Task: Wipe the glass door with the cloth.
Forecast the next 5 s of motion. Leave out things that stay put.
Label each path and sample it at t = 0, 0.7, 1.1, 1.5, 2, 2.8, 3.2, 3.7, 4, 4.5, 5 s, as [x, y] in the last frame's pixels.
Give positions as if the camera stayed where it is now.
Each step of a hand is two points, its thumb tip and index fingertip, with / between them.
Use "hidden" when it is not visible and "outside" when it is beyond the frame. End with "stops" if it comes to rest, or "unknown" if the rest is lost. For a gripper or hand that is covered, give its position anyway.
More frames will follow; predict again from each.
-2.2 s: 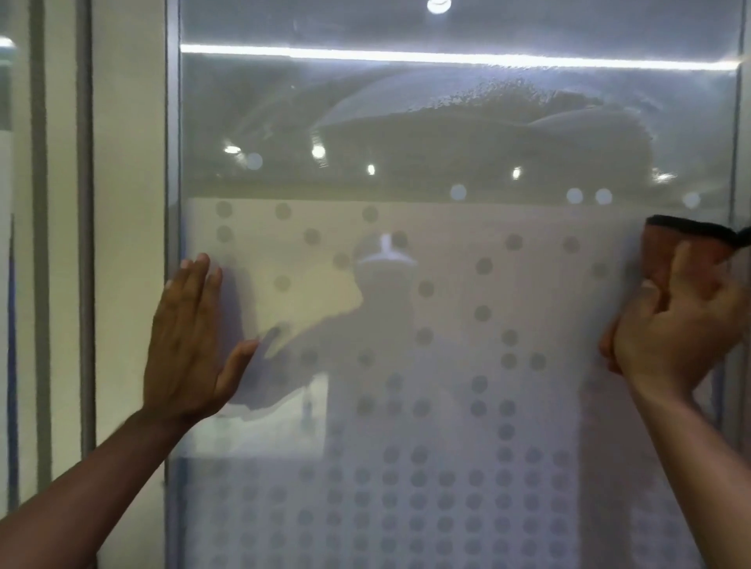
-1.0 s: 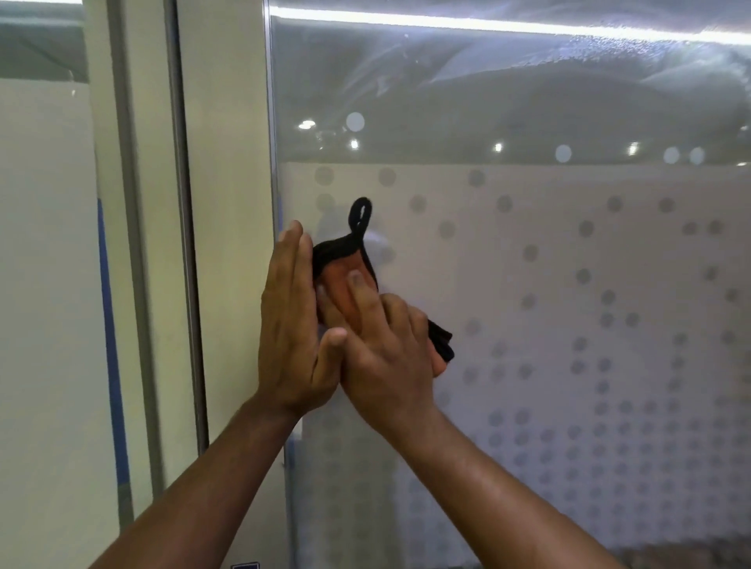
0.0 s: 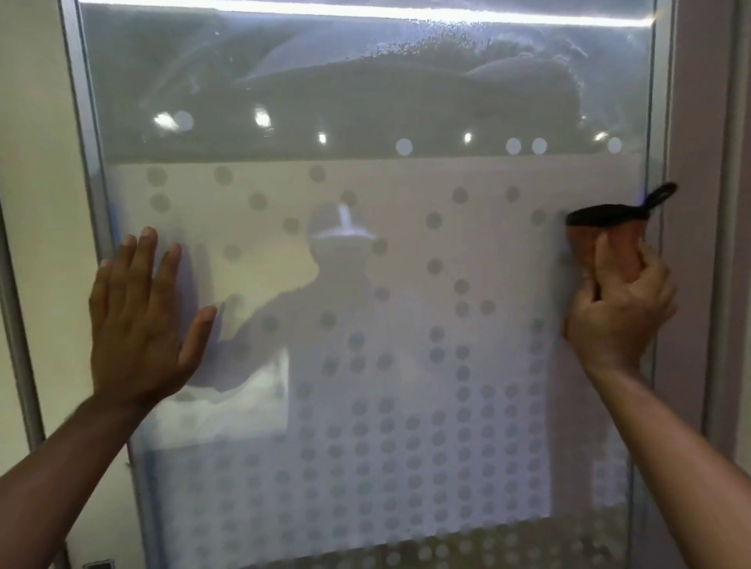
orange cloth with black trim: [609, 250] [518, 299] [345, 310] [199, 370] [286, 412] [590, 344] [524, 392] [359, 412] [261, 426] [138, 474] outside
left hand: [205, 306]/[162, 245] [208, 304]/[162, 245] [204, 302]/[163, 245] [149, 303]/[144, 243] [231, 360]/[208, 300] [278, 371]/[251, 315] [280, 370]/[251, 314] [239, 379]/[211, 324] [168, 416]/[144, 360] [34, 553]/[47, 487] outside
right hand: [596, 281]/[605, 236] [486, 326]/[506, 286] [324, 346]/[326, 299] [181, 393]/[162, 368] [306, 429]/[266, 414] [575, 379]/[587, 334] [499, 414]/[519, 383] [330, 446]/[339, 403] [245, 459]/[250, 414] [135, 513]/[164, 445] outside/[181, 498]

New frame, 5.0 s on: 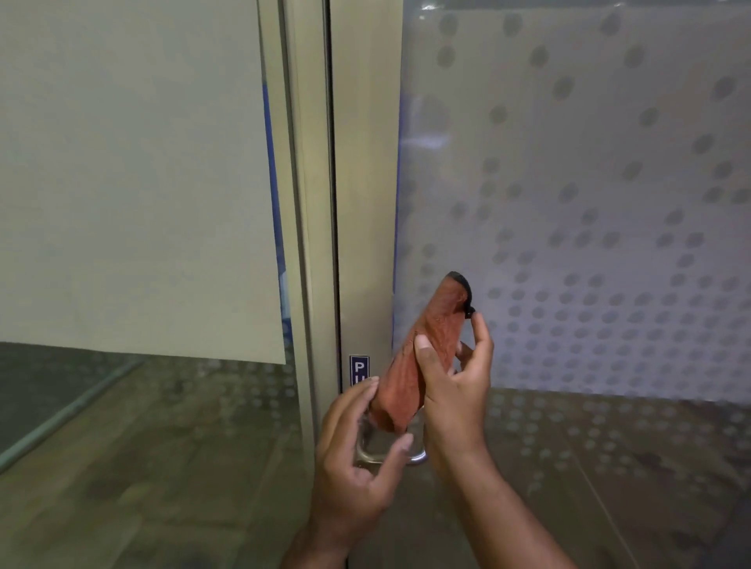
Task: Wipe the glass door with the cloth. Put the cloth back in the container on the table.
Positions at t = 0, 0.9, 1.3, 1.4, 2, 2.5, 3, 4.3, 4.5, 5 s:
orange cloth with black trim: [422, 350] outside outside hidden hidden hidden hidden hidden hidden hidden
left hand: [405, 438]/[375, 387] outside unknown
right hand: [421, 339]/[473, 310] outside outside unknown

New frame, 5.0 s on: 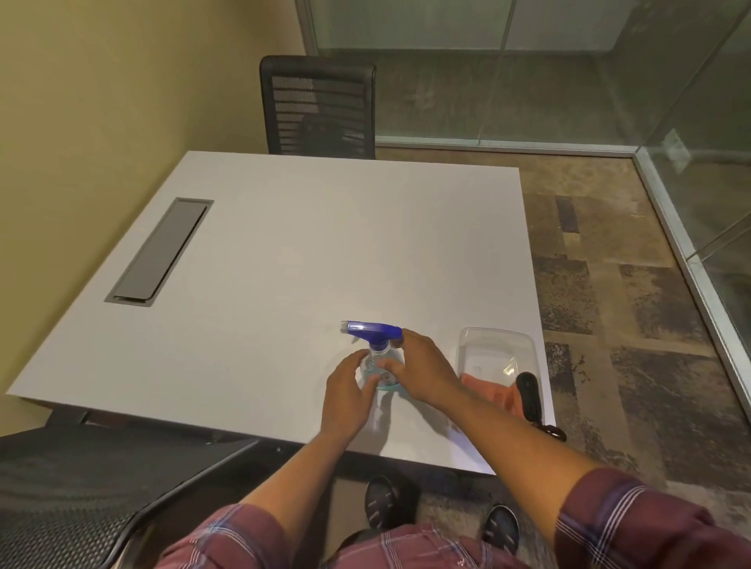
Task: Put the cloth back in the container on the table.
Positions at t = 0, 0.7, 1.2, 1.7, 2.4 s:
clear spray bottle with blue nozzle: [380, 360] [499, 304] [513, 335] [513, 332] [512, 328]
left hand: [378, 373]/[367, 352] [475, 409]/[444, 353] [492, 428]/[467, 363] [500, 427]/[469, 360] [506, 400]/[488, 353]
right hand: [380, 359]/[384, 336] [511, 310]/[520, 295] [525, 339]/[527, 328] [521, 332]/[521, 315] [531, 376]/[566, 345]

